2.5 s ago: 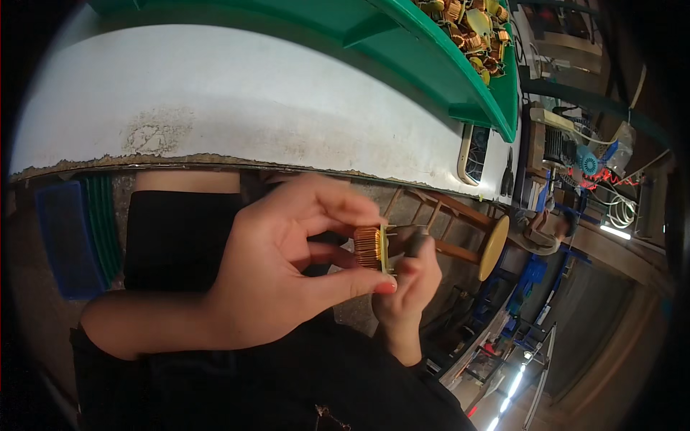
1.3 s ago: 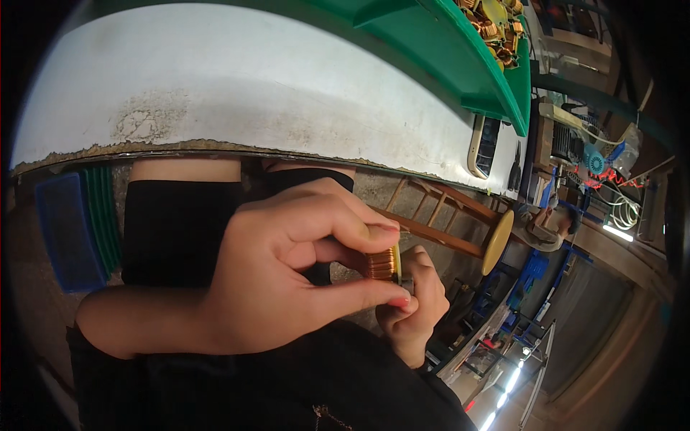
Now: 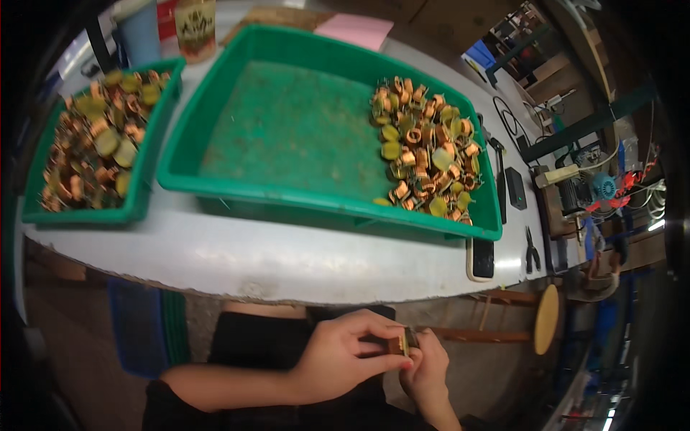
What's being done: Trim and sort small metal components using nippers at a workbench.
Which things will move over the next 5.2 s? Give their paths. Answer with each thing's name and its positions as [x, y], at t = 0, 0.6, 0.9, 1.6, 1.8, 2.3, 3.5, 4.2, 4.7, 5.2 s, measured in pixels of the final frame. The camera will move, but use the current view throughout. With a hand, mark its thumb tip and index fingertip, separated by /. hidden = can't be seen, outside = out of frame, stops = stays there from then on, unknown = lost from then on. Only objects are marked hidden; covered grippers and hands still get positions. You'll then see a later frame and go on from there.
green-handled pliers: [413, 339] [399, 325] [386, 323] [377, 321] [376, 323] [367, 338] [411, 356] [419, 358] [408, 351] [398, 348]
copper coil with yellow base: [399, 344] hidden hidden hidden hidden hidden [359, 335] [353, 346] [356, 346] [353, 340]
copper coil with yellow base: hidden hidden hidden hidden [381, 97] [403, 376] [391, 335] [386, 351] [385, 356] [383, 346]
left hand: [397, 365]/[396, 336] [399, 103]/[395, 105] [362, 106]/[367, 98] [362, 107]/[378, 101] [368, 99]/[381, 86] [385, 387]/[405, 351] [388, 359]/[395, 318] [374, 380]/[383, 331] [373, 375]/[384, 339] [376, 361]/[382, 332]
right hand: [402, 345]/[402, 343] [402, 339]/[397, 339] [391, 337]/[391, 332] [384, 334]/[387, 330] [382, 336]/[384, 332] [364, 343]/[367, 337] [416, 363]/[392, 353] [408, 374]/[409, 359] [398, 357]/[409, 348] [391, 356]/[406, 354]

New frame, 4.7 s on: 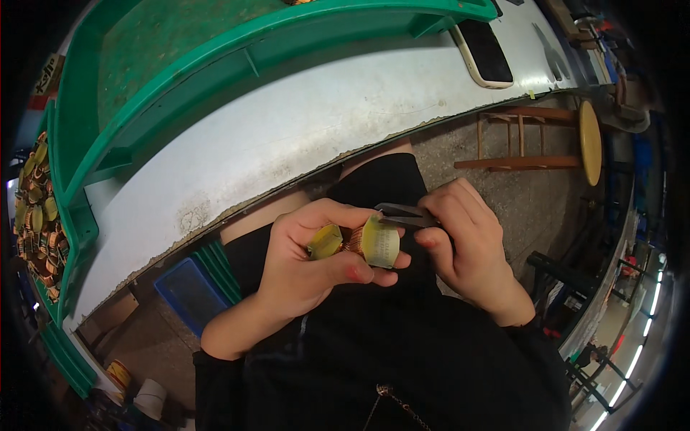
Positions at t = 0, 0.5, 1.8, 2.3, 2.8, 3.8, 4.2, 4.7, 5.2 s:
green-handled pliers: [420, 218] [407, 216] [419, 212] [407, 220] [401, 220] [423, 232] [405, 237] [407, 238] [400, 242]
copper coil with yellow base: [326, 242] [322, 233] [329, 225] [336, 225] [338, 228] [323, 231] [328, 237] [330, 238] [326, 244]
copper coil with yellow base: [376, 241] [372, 226] [373, 222] [385, 232] [381, 234] [368, 220] [377, 228] [380, 230] [379, 233]
left hand: [368, 276]/[365, 217] [368, 251]/[362, 204] [341, 228]/[365, 197] [352, 229]/[378, 206] [364, 239]/[373, 208] [373, 258]/[352, 197] [381, 262]/[368, 211] [384, 267]/[371, 213] [383, 272]/[371, 223]
right hand: [409, 231]/[420, 212] [401, 230]/[421, 221] [410, 223]/[420, 203] [397, 231]/[411, 207] [397, 234]/[418, 218] [413, 242]/[427, 222] [401, 249]/[420, 220] [401, 250]/[420, 221] [396, 255]/[423, 224]

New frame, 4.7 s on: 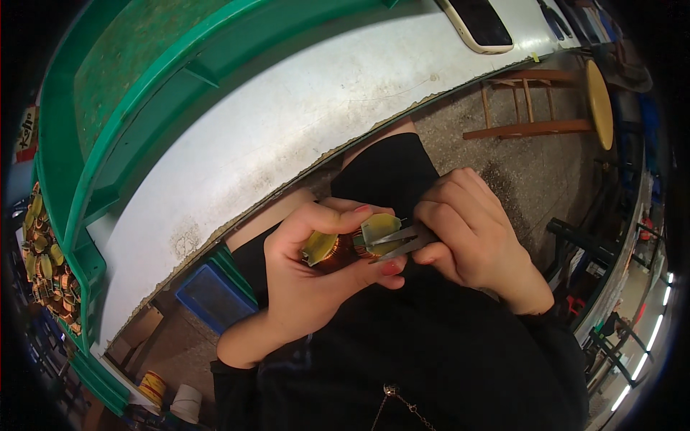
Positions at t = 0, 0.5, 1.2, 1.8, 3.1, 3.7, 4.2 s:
green-handled pliers: [411, 237] [404, 242] [423, 213] [405, 225] [404, 211] [420, 203] [427, 195]
copper coil with yellow base: [323, 249] [320, 256] [330, 248] [341, 247] [318, 235] [325, 244] [332, 236]
copper coil with yellow base: [378, 234] [378, 237] [374, 249] [381, 253] [378, 235] [388, 222] [385, 220]
left hand: [387, 273]/[365, 218] [387, 278]/[366, 228] [357, 273]/[370, 220] [352, 262]/[381, 239] [372, 245]/[352, 195] [395, 252]/[367, 216] [393, 258]/[367, 210]
right hand: [405, 253]/[424, 216] [400, 257]/[428, 218] [433, 223]/[436, 218] [424, 232]/[425, 225] [411, 224]/[427, 212] [414, 217]/[430, 202] [413, 212]/[422, 198]

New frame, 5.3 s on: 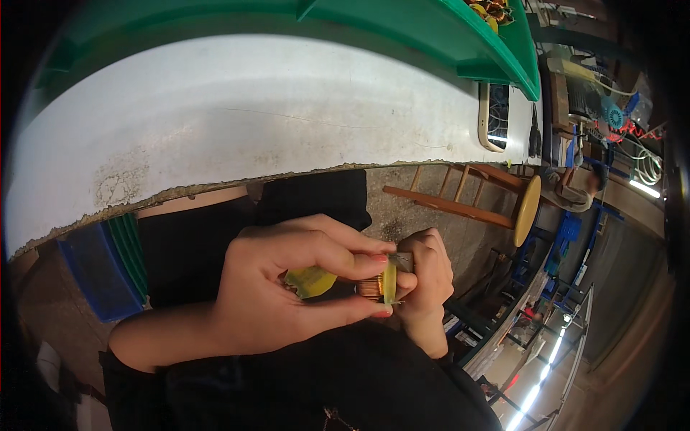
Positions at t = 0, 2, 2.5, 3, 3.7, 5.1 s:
green-handled pliers: [403, 262] [412, 239] [391, 242] [352, 240] [374, 254] [340, 225]
right hand: [383, 272]/[394, 248] [423, 252]/[387, 246] [377, 248]/[373, 237] [352, 255]/[353, 242] [378, 270]/[376, 260] [350, 218]/[339, 215]

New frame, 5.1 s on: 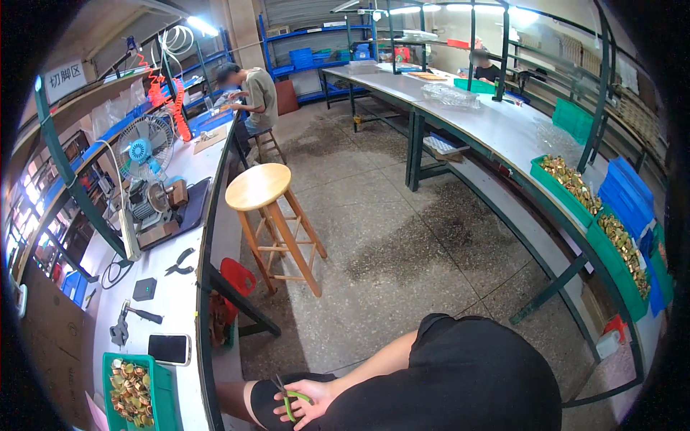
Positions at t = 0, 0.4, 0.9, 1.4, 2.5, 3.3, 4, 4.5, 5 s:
green-handled pliers: [287, 395] [292, 389] [289, 394] [285, 399] [285, 393] [275, 394] [268, 411] [256, 414] [245, 399]
copper coil with yellow base and green stripe: hidden hidden hidden outside outside hidden hidden outside [239, 430]
left hand: [130, 424]/[126, 428] [131, 425]/[127, 428] [130, 430]/outside outside [122, 419]/[120, 422] [168, 407]/[164, 403] outside/[182, 426] outside outside/[232, 429]
right hand: [282, 390]/[278, 399] [291, 385]/[281, 392] [288, 387]/[277, 397] [289, 387]/[279, 397] [284, 385]/[276, 396] [274, 387]/[270, 398] [263, 404]/[264, 415] [247, 396]/[252, 415] [255, 407]/[248, 402]

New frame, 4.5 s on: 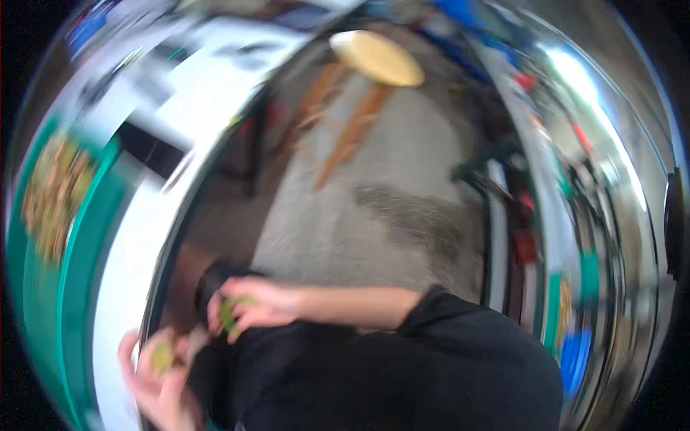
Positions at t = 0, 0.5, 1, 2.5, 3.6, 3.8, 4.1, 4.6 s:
green-handled pliers: [229, 312] [243, 299] [249, 314] [239, 295] [241, 318] [236, 313] [237, 312] [238, 282]
copper coil with yellow base and green stripe: [163, 357] [213, 352] [223, 354] [216, 325] [222, 346] [216, 341] [218, 339] [211, 336]
left hand: [190, 369]/[147, 330] [240, 369]/[201, 345] [249, 373]/[209, 351] [232, 339]/[204, 322] [209, 356]/[214, 328] [219, 354]/[210, 325] [237, 352]/[208, 329] [229, 350]/[199, 329]
right hand: [230, 279]/[220, 309] [252, 319]/[243, 305] [254, 327]/[250, 311] [242, 304]/[249, 289] [240, 328]/[241, 310] [238, 324]/[244, 306] stops

